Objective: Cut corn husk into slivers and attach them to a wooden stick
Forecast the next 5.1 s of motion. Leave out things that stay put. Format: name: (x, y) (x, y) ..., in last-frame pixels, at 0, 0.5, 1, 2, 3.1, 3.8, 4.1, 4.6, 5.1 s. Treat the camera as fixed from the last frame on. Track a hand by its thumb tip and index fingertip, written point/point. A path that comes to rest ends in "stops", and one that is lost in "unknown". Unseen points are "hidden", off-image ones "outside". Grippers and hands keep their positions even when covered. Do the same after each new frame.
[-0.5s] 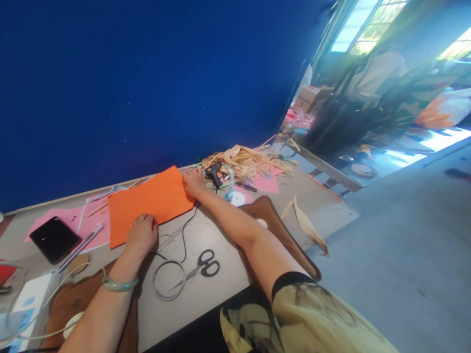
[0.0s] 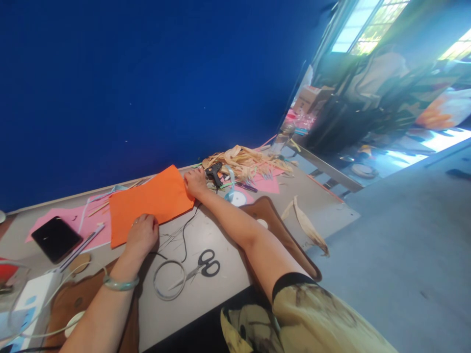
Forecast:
long thin wire-like stick: hidden hidden (157, 160) (125, 143) (163, 200) hidden hidden hidden hidden
left hand: (155, 223)/(156, 224) (156, 223)/(156, 224) (159, 226)/(158, 227) (155, 225)/(159, 219) (133, 204)/(137, 203) (129, 201)/(138, 200) (151, 210)/(151, 204) (159, 215)/(159, 210) (150, 211)/(151, 207)
right hand: (185, 179)/(186, 181) (185, 178)/(185, 181) (187, 172)/(186, 173) (169, 171)/(167, 174) (187, 197)/(189, 198) (186, 182)/(182, 184) (185, 181)/(179, 177) (184, 225)/(185, 228) (193, 230)/(195, 229)

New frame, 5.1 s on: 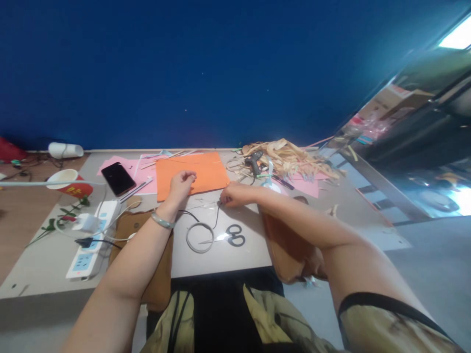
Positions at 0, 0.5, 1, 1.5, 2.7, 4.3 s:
left hand: (195, 177)/(196, 175) (195, 177)/(196, 175) (177, 164)/(179, 163) (200, 172)/(201, 173) (191, 167)/(192, 170) (196, 190)/(200, 193)
right hand: (227, 205)/(227, 205) (214, 199)/(215, 199) (225, 182)/(223, 177) (213, 185)/(210, 179) (214, 182)/(213, 183) unknown

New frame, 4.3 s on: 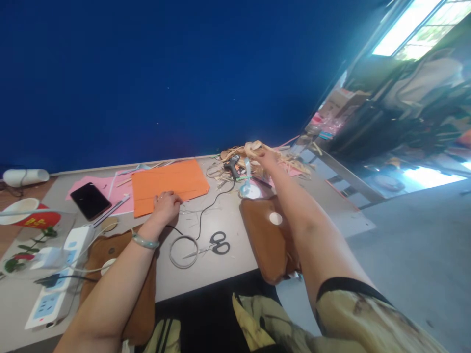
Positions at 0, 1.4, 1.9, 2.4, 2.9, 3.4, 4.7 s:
left hand: (177, 202)/(181, 204) (178, 192)/(176, 189) (177, 191)/(177, 186) (178, 192)/(180, 191) (178, 191)/(180, 190) (187, 198)/(190, 195) (178, 181)/(183, 186)

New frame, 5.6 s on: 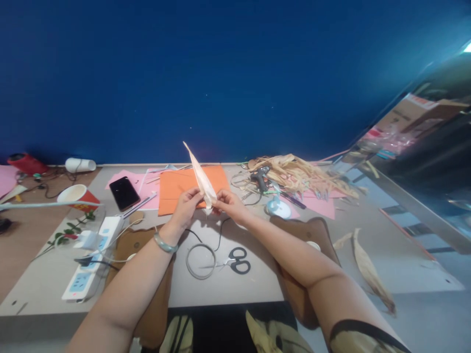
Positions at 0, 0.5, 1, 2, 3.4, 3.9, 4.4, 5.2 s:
black-handled scissors: (230, 262) (230, 262) (231, 261) (246, 248) (245, 210) (239, 220) (246, 236) (247, 248)
pale tapered corn husk: (202, 180) (191, 172) (200, 173) (216, 185) (200, 228) (199, 237) (200, 248) (202, 251)
orange sheet: (194, 189) (194, 189) (194, 189) (206, 203) stops
left hand: (206, 192)/(210, 193) (204, 192)/(204, 193) (209, 197)/(206, 196) (196, 192)/(198, 189) (217, 204)/(215, 203) (224, 214)/(223, 210) (229, 226)/(230, 223) (232, 237)/(233, 237)
right hand: (212, 201)/(217, 201) (213, 205)/(216, 210) (241, 263)/(244, 257) (261, 262)/(268, 250) (246, 225)/(258, 220) (243, 233)/(253, 233) (248, 244)/(264, 251) (247, 255)/(255, 269)

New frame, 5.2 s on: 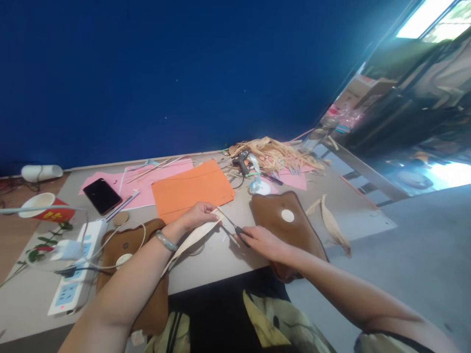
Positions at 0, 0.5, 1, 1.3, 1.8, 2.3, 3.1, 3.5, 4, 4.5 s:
black-handled scissors: (235, 227) (236, 232) (238, 197) (228, 185) (230, 175) (224, 203) (223, 197) (222, 198) (222, 197) (225, 200)
pale tapered corn husk: (194, 238) (194, 238) (190, 226) (212, 220) (219, 199) (198, 168) (207, 179) (208, 178) (208, 177) (207, 184)
left hand: (221, 219)/(222, 220) (220, 223)/(221, 226) (211, 202)/(210, 204) (205, 195)/(200, 192) (208, 199)/(203, 195) (193, 182)/(191, 183) (201, 188)/(202, 189) (203, 189)/(206, 192) (203, 192)/(204, 190) (203, 198)/(202, 179)
right hand: (236, 233)/(245, 244) (237, 236)/(243, 249) (242, 207)/(253, 212) (229, 193)/(239, 195) (233, 184)/(242, 181) (223, 216)/(236, 212) (219, 202)/(232, 206) (219, 204)/(233, 208) (220, 202)/(233, 208) (225, 205)/(237, 208)

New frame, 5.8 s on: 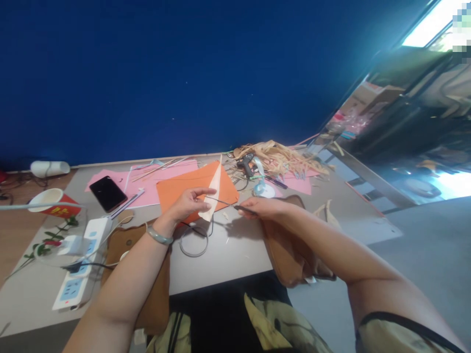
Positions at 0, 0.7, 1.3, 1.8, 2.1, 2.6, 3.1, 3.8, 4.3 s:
black-handled scissors: (233, 205) (232, 207) (230, 193) (223, 173) (221, 171) (218, 172) (215, 173) (214, 175) (227, 179)
pale tapered corn husk: (213, 190) (216, 192) (211, 181) (215, 181) (214, 182) (211, 181) (208, 180) (208, 182) (200, 179)
left hand: (212, 205)/(215, 192) (214, 209)/(218, 195) (214, 202)/(213, 185) (210, 190)/(214, 192) (213, 194)/(211, 192) (212, 192)/(206, 189) (211, 190)/(211, 189) (209, 189)/(214, 188) (202, 185)/(206, 188)
right hand: (237, 212)/(249, 215) (235, 213)/(248, 217) (225, 202)/(226, 204) (223, 186)/(228, 189) (218, 184)/(222, 187) (214, 182)/(219, 186) (212, 185)/(217, 189) (211, 187)/(218, 191) (223, 191)/(233, 192)

